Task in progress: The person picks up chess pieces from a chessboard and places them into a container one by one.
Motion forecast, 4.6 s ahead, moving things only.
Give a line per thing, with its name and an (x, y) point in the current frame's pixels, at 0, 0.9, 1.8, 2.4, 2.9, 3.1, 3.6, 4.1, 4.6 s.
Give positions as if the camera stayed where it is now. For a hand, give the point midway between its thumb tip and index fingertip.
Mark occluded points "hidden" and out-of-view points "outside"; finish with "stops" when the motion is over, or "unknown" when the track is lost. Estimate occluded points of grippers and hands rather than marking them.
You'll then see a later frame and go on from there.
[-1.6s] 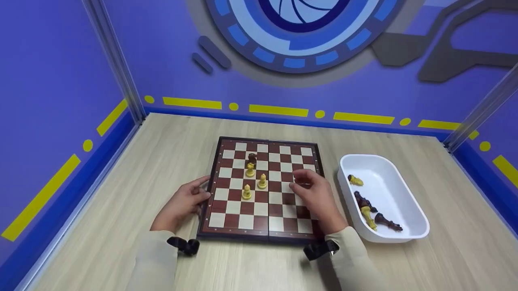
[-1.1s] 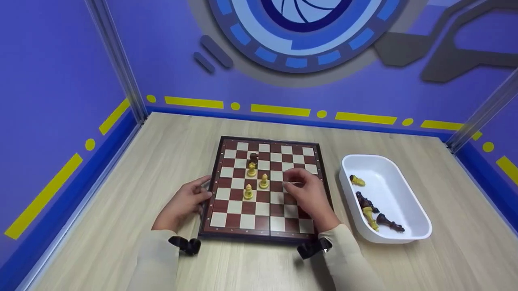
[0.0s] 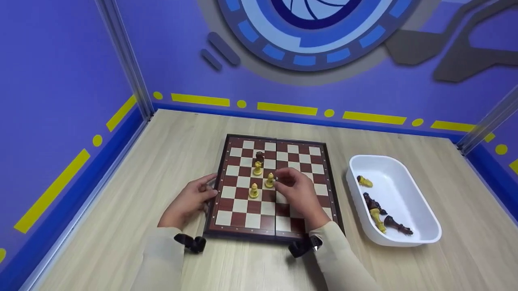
cream chess pawn: (270, 181) (269, 181) (278, 180) (303, 180) (325, 180) (332, 180) (347, 177) (362, 177) (370, 181)
right hand: (277, 181) (271, 179) (282, 177) (307, 178) (328, 178) (335, 177) (351, 176) (364, 175) (373, 176)

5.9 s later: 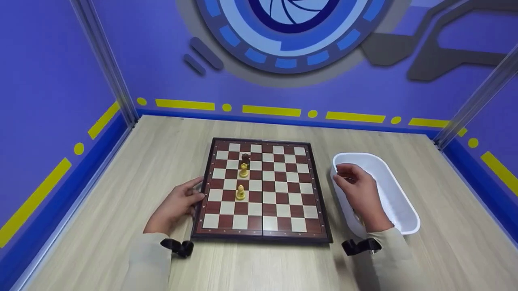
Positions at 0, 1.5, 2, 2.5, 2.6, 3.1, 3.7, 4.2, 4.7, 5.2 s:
right hand: (337, 174) (297, 179) (287, 181) (279, 184) (278, 184) (270, 187) (259, 188) (249, 189) (242, 190) (241, 191)

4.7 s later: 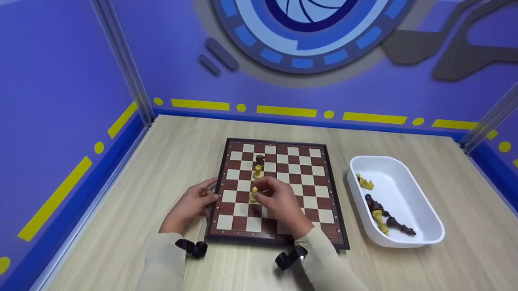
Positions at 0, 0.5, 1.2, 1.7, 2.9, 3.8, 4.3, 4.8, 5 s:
cream chess bishop: (253, 195) (253, 195) (256, 194) (272, 193) (333, 189) (378, 186) (405, 203) stops
right hand: (256, 192) (255, 193) (260, 190) (274, 190) (332, 185) (370, 182) (385, 185) (382, 187) (381, 187)

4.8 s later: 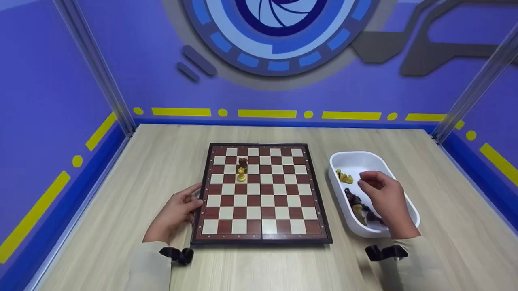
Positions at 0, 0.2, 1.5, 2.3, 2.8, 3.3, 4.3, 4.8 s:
right hand: (360, 181) (359, 181) (335, 175) (322, 175) (312, 175) (300, 176) (279, 177) (270, 176)

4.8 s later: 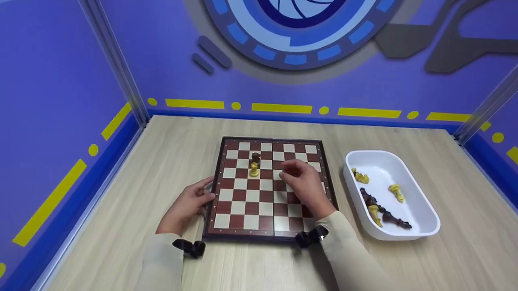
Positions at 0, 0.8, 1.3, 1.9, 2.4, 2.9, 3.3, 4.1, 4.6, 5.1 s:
cream chess queen: (254, 170) (254, 170) (254, 170) (254, 170) (254, 170) (253, 171) (255, 170) (266, 168) (288, 169) (311, 169)
right hand: (284, 172) (270, 171) (264, 171) (261, 170) (257, 169) (255, 169) (257, 168) (267, 167) (289, 167) (313, 168)

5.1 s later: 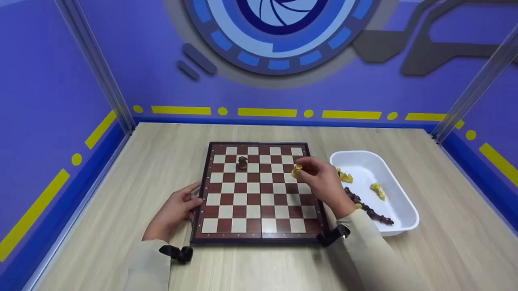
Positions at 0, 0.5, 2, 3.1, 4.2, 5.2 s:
cream chess queen: (296, 171) (319, 172) (356, 176) (354, 186) stops
right hand: (298, 170) (321, 170) (356, 173) (354, 173) (325, 163) (302, 160)

